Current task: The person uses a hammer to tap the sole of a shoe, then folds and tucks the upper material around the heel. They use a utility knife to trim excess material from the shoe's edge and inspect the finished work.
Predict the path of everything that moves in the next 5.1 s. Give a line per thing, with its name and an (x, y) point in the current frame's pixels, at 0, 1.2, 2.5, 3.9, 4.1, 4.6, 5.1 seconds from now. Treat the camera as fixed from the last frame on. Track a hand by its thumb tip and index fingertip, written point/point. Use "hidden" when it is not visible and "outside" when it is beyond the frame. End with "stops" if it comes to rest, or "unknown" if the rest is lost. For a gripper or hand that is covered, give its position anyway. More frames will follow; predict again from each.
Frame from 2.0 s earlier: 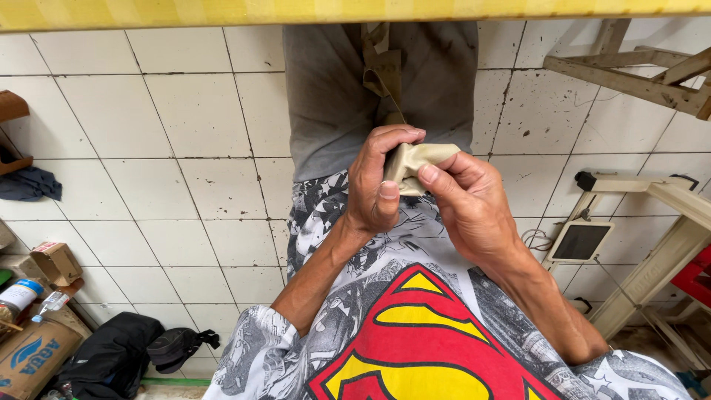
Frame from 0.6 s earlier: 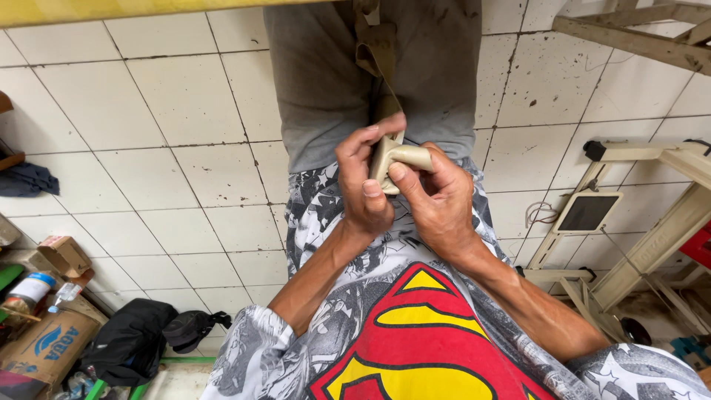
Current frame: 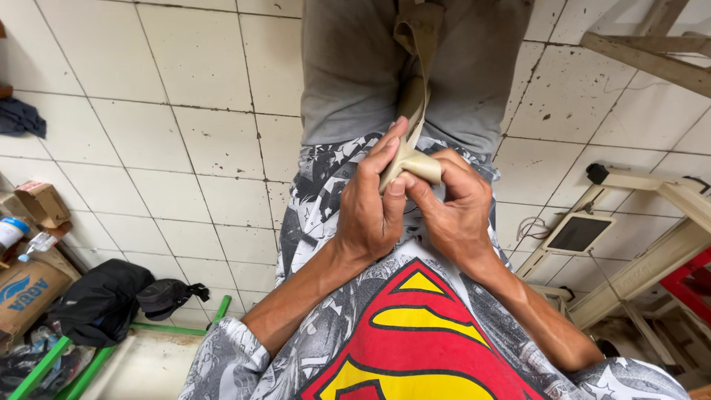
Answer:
beige leather-covered shoe sole: (407, 158) (407, 156) (397, 159) (373, 143) (373, 143) (369, 137) (339, 150)
left hand: (401, 179)/(399, 143) (406, 182)/(403, 150) (390, 179)/(387, 151) (366, 161)/(359, 136) (365, 161)/(359, 136) (358, 150)/(355, 129) (338, 144)/(332, 122)
right hand: (403, 175)/(408, 175) (408, 168)/(410, 194) (394, 171)/(393, 185) (378, 151)/(382, 141) (376, 150)/(378, 148) (371, 152)/(368, 156) (371, 163)/(349, 155)

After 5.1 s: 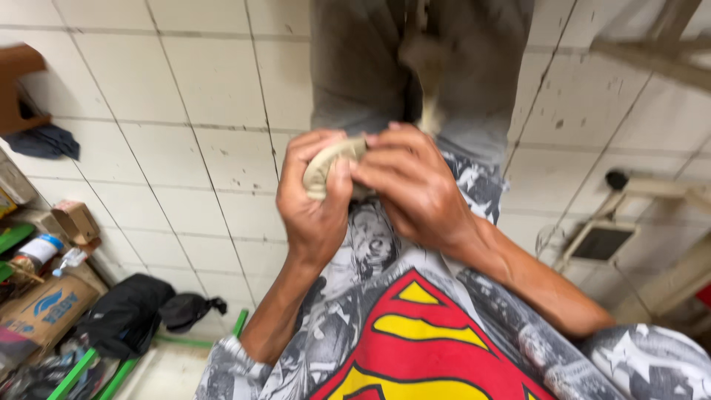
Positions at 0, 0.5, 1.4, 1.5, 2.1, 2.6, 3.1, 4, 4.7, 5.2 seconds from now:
beige leather-covered shoe sole: (347, 164) (387, 195) (447, 208) (457, 214) (469, 201) (422, 170) (395, 147) (414, 161) (406, 159) (410, 157)
left hand: (345, 158)/(340, 138) (376, 140)/(387, 127) (484, 195)/(459, 174) (496, 202)/(470, 178) (501, 207)/(490, 164) (383, 97)/(463, 94) (366, 77)/(403, 87) (390, 103)/(409, 112) (421, 179)/(400, 125) (427, 181)/(407, 122)
right hand: (377, 175)/(357, 169) (438, 147)/(420, 130) (495, 193)/(507, 164) (532, 177)/(527, 141) (524, 157)/(510, 140) (435, 97)/(417, 71) (436, 129)/(429, 118) (434, 144)/(425, 134) (422, 160)/(421, 148) (425, 163)/(420, 158)

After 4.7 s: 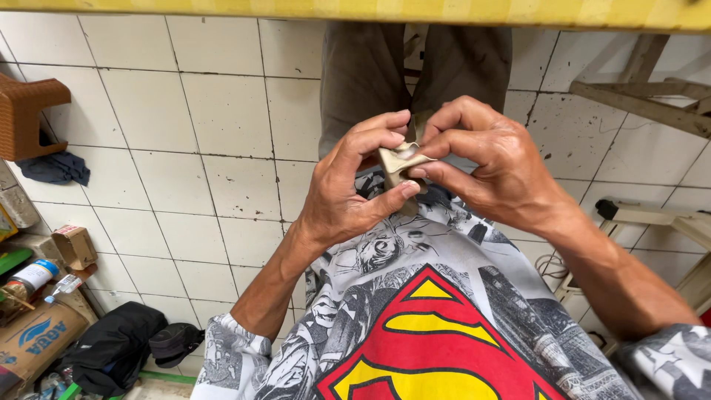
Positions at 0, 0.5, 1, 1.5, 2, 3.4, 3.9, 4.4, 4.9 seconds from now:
beige leather-covered shoe sole: (402, 169) (405, 166) (408, 174) (417, 178) (411, 176) (399, 176) (397, 178) (400, 177) (402, 185)
left hand: (415, 185)/(397, 139) (420, 186)/(402, 136) (435, 198)/(412, 143) (440, 197)/(420, 153) (439, 197)/(418, 145) (413, 184)/(398, 152) (419, 187)/(403, 149) (425, 187)/(408, 152) (423, 202)/(402, 163)
right hand: (415, 170)/(415, 160) (418, 171)/(414, 168) (428, 173)/(421, 179) (446, 184)/(436, 173) (432, 186)/(424, 170) (417, 191)/(407, 183) (427, 166)/(413, 177) (418, 172)/(425, 182) (409, 182)/(412, 193)

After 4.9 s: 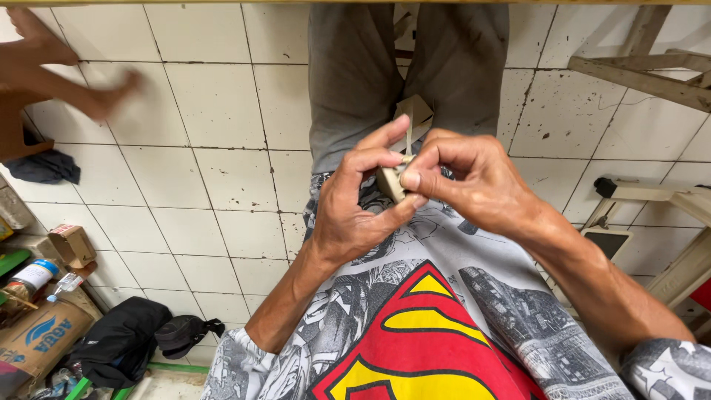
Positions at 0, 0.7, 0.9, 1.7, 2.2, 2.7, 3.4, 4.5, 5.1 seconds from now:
beige leather-covered shoe sole: (397, 180) (394, 182) (395, 175) (379, 159) (378, 159) (381, 160) (398, 163) (386, 159) (396, 166)
left hand: (419, 198)/(396, 157) (387, 183)/(390, 161) (389, 166)/(384, 150) (370, 145)/(363, 132) (369, 141)/(363, 128) (373, 143)/(367, 135) (398, 145)/(388, 134) (400, 174)/(378, 133) (410, 181)/(395, 137)
right hand: (404, 176)/(408, 187) (395, 173)/(403, 189) (388, 161)/(402, 179) (379, 167)/(382, 151) (382, 161)/(376, 154) (385, 159)/(381, 154) (409, 151)/(413, 148) (404, 158)/(405, 157) (422, 172)/(424, 181)

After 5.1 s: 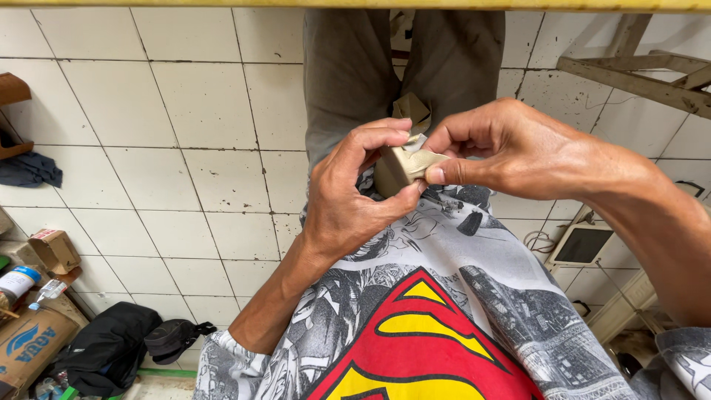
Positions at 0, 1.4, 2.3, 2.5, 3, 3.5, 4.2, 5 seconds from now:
beige leather-covered shoe sole: (402, 168) (406, 172) (391, 168) (390, 169) (390, 172) (388, 176) (411, 173) (394, 159)
left hand: (417, 183)/(403, 138) (423, 182)/(405, 140) (410, 182)/(396, 142) (406, 177)/(392, 142) (400, 178)/(387, 140) (404, 179)/(392, 143) (429, 192)/(412, 141) (386, 139)/(378, 121)
right hand: (429, 173)/(429, 183) (425, 167)/(421, 162) (409, 170)/(411, 166) (405, 174)/(403, 166) (413, 164)/(407, 154) (407, 164)/(412, 160) (420, 165)/(438, 130) (403, 119)/(403, 107)

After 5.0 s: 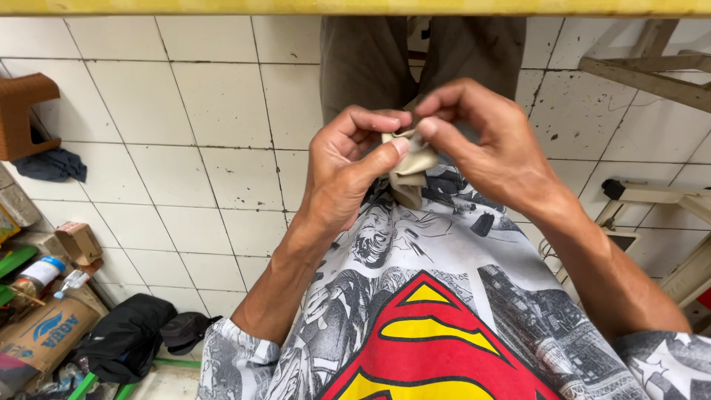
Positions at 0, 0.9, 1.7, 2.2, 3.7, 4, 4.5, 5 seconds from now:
beige leather-covered shoe sole: (408, 167) (407, 165) (413, 155) (403, 149) (391, 137) (394, 139) (387, 139) (375, 125)
left hand: (401, 148)/(392, 130) (396, 145)/(392, 132) (414, 129)/(401, 114) (398, 109)/(394, 102) (379, 101)/(387, 82) (388, 102)/(391, 85) (364, 89)/(383, 80) (351, 74)/(368, 49)
right hand: (418, 128)/(417, 115) (412, 155)/(429, 163) (401, 130)/(419, 138) (423, 130)/(427, 142) (398, 132)/(402, 123) (389, 124)/(398, 129) (378, 121)/(389, 126) (377, 103)/(368, 106)

